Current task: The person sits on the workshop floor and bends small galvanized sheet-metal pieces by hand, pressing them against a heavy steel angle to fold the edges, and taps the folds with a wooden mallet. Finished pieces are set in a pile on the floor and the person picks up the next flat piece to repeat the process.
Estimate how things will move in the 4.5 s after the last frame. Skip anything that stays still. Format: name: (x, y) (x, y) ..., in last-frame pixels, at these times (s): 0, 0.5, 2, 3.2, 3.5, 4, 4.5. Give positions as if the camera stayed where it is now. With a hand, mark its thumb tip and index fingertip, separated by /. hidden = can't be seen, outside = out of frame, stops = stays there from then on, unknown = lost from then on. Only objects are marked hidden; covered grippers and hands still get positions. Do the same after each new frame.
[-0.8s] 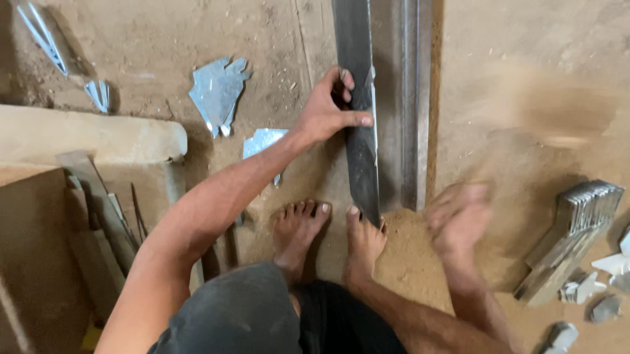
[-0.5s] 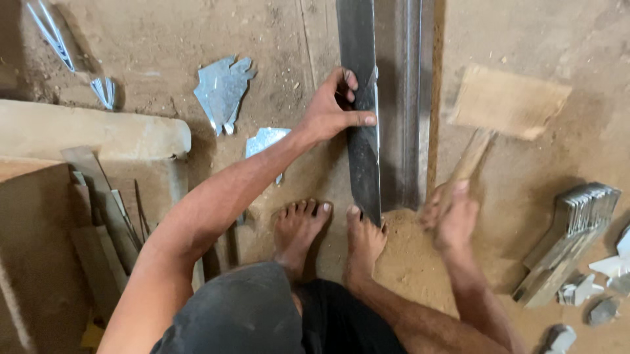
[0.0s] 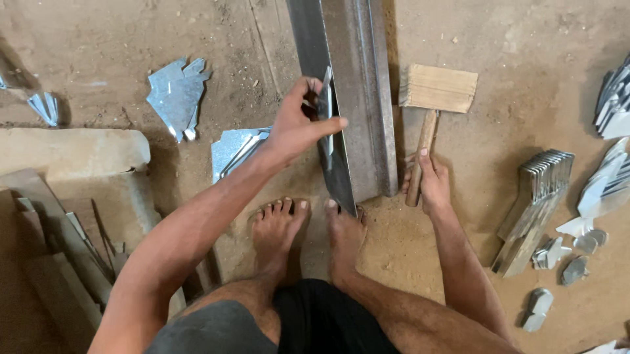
small stack of galvanized sheet-metal pieces: (176, 96) (176, 96) (184, 80) (325, 150) (337, 182) (335, 180) (282, 128)
left hand: (347, 121)/(326, 92) (239, 156)/(227, 124) (193, 105)/(170, 71) (320, 178)/(329, 123) (333, 207)/(340, 151) (328, 204)/(335, 149) (283, 160)/(270, 117)
right hand: (425, 153)/(410, 162) (415, 144)/(410, 155) (432, 147)/(441, 140) (339, 171)/(349, 117) (322, 186)/(329, 133) (328, 188)/(340, 126) (345, 165)/(364, 114)

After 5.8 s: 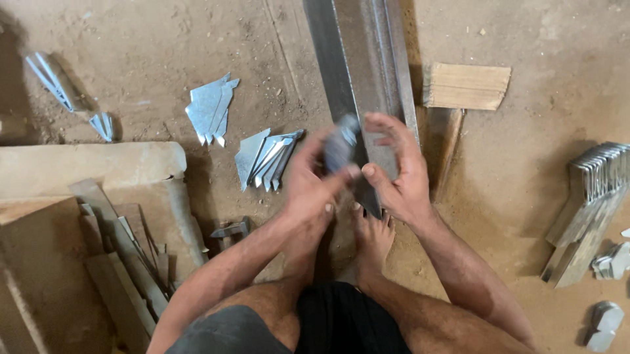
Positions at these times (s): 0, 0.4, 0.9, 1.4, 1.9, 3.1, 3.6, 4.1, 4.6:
wooden mallet: (466, 95) (466, 95) (466, 95) (466, 95) (466, 95) (440, 127) (434, 128) (426, 104) (434, 107)
triangular galvanized sheet-metal piece: (341, 145) (341, 130) (340, 125) (336, 121) (326, 118) (352, 113) stops
left hand: (353, 167)/(339, 129) (343, 151)/(331, 118) (335, 139)/(328, 109) (334, 137)/(327, 104) (322, 130)/(311, 96) (350, 125)/(341, 92) (354, 126)/(344, 91) stops
right hand: (358, 168)/(375, 118) (350, 170)/(350, 128) (347, 165)/(349, 129) (347, 164)/(349, 130) (390, 155)/(406, 133) (434, 202)/(423, 210) (439, 191)/(453, 170) (432, 181)/(419, 197) (439, 182)/(442, 192)

